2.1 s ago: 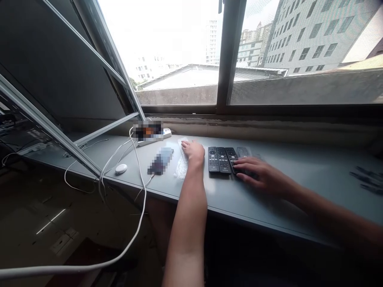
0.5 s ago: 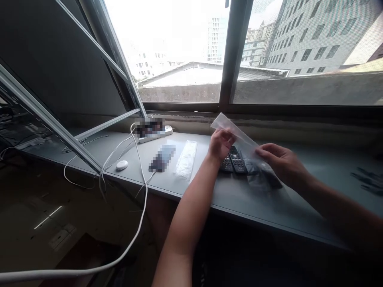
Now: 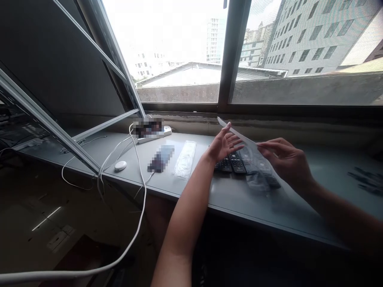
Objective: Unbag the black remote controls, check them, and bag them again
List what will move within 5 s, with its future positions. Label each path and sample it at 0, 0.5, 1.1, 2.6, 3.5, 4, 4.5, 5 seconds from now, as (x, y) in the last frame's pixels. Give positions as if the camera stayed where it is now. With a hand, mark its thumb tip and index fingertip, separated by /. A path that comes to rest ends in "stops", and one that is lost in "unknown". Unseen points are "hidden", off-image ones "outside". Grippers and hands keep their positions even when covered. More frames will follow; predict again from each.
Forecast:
clear plastic bag: (245, 144) (232, 140) (236, 140) (235, 139) (237, 143) (247, 147) (236, 144) (232, 141)
left hand: (233, 125)/(240, 129) (244, 144)/(247, 146) (242, 140)/(242, 139) (243, 140)/(239, 139) (247, 140)/(246, 145) (239, 137)/(241, 141) (205, 129)/(212, 128) (224, 126)/(230, 128)
right hand: (260, 148)/(254, 145) (256, 153)/(246, 152) (254, 153)/(248, 142) (249, 158)/(241, 152) (248, 160)/(242, 152) (246, 162)/(240, 149) (247, 163)/(239, 154) (247, 163)/(238, 151)

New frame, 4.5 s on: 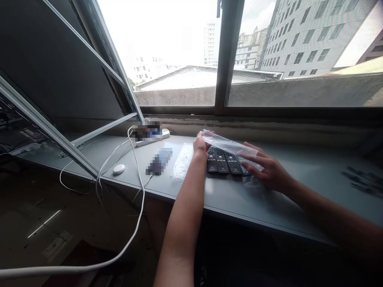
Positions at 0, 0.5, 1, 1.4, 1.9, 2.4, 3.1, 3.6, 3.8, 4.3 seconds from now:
clear plastic bag: (232, 146) (228, 143) (214, 137) stops
black remote control: (233, 163) (233, 163) (233, 163) (233, 161) (233, 161) (241, 152) (252, 141) (249, 133) (247, 137) (257, 138)
left hand: (202, 131)/(209, 131) (221, 129)/(227, 130) (205, 127)/(210, 126) (206, 126)/(210, 126) (207, 127)/(210, 128) stops
right hand: (243, 164)/(235, 155) (243, 165)/(234, 153) (245, 161)/(240, 148) (235, 180)/(229, 167) (236, 179)/(228, 168) (246, 160)/(240, 148) (268, 141)/(269, 142) (265, 145)/(260, 139) (260, 152)/(251, 143) (261, 155)/(248, 146)

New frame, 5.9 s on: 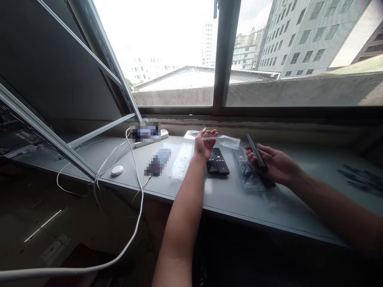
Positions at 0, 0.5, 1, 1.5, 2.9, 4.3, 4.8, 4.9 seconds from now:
left hand: (206, 129)/(209, 130) (206, 129)/(209, 131) (206, 129)/(209, 131) (195, 134)/(200, 130) (204, 131)/(209, 132) (208, 134)/(210, 134) stops

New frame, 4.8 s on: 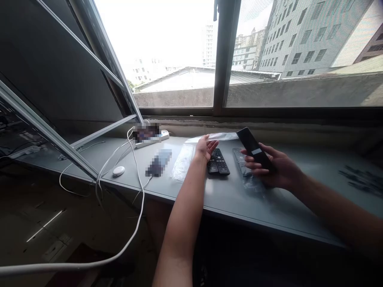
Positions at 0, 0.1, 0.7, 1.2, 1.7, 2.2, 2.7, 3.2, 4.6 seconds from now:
right hand: (255, 147)/(244, 148) (254, 149)/(243, 149) (260, 143)/(247, 142) (254, 147)/(247, 143) (257, 148)/(245, 144) (253, 151)/(247, 145) (251, 155)/(250, 149) (249, 153)/(249, 147) (255, 146)/(249, 146)

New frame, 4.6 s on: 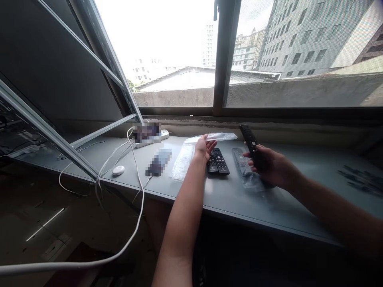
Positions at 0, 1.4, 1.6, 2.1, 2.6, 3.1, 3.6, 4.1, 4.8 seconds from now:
right hand: (255, 146)/(249, 146) (258, 143)/(253, 146) (261, 140)/(253, 147) (261, 142)/(252, 140) (261, 141)/(251, 141) (256, 148)/(247, 143) (259, 144)/(248, 144) (258, 145)/(248, 145) (256, 147)/(248, 143)

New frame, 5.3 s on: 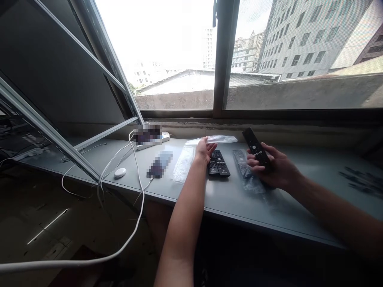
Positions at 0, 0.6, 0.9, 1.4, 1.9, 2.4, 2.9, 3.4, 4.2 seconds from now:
clear plastic bag: (212, 140) (212, 140) (212, 140) (212, 140) (212, 140) (212, 140) (212, 140) (211, 140) (203, 137)
black remote control: (257, 150) (259, 152) (254, 153) (257, 153) (257, 152) (251, 154) (258, 148) (253, 161) (250, 151)
left hand: (207, 137)/(208, 137) (207, 137)/(208, 138) (207, 137)/(208, 138) (207, 137)/(208, 138) (207, 136)/(208, 137) (207, 137)/(208, 138) (208, 136)/(209, 137) (208, 136)/(209, 136) (202, 132)/(202, 132)
right hand: (258, 146)/(251, 146) (257, 148)/(245, 146) (258, 148)/(248, 147) (255, 149)/(247, 147) (256, 149)/(244, 147) (250, 157)/(246, 150) (249, 154)/(249, 148) (246, 162)/(248, 156) (249, 152)/(246, 148)

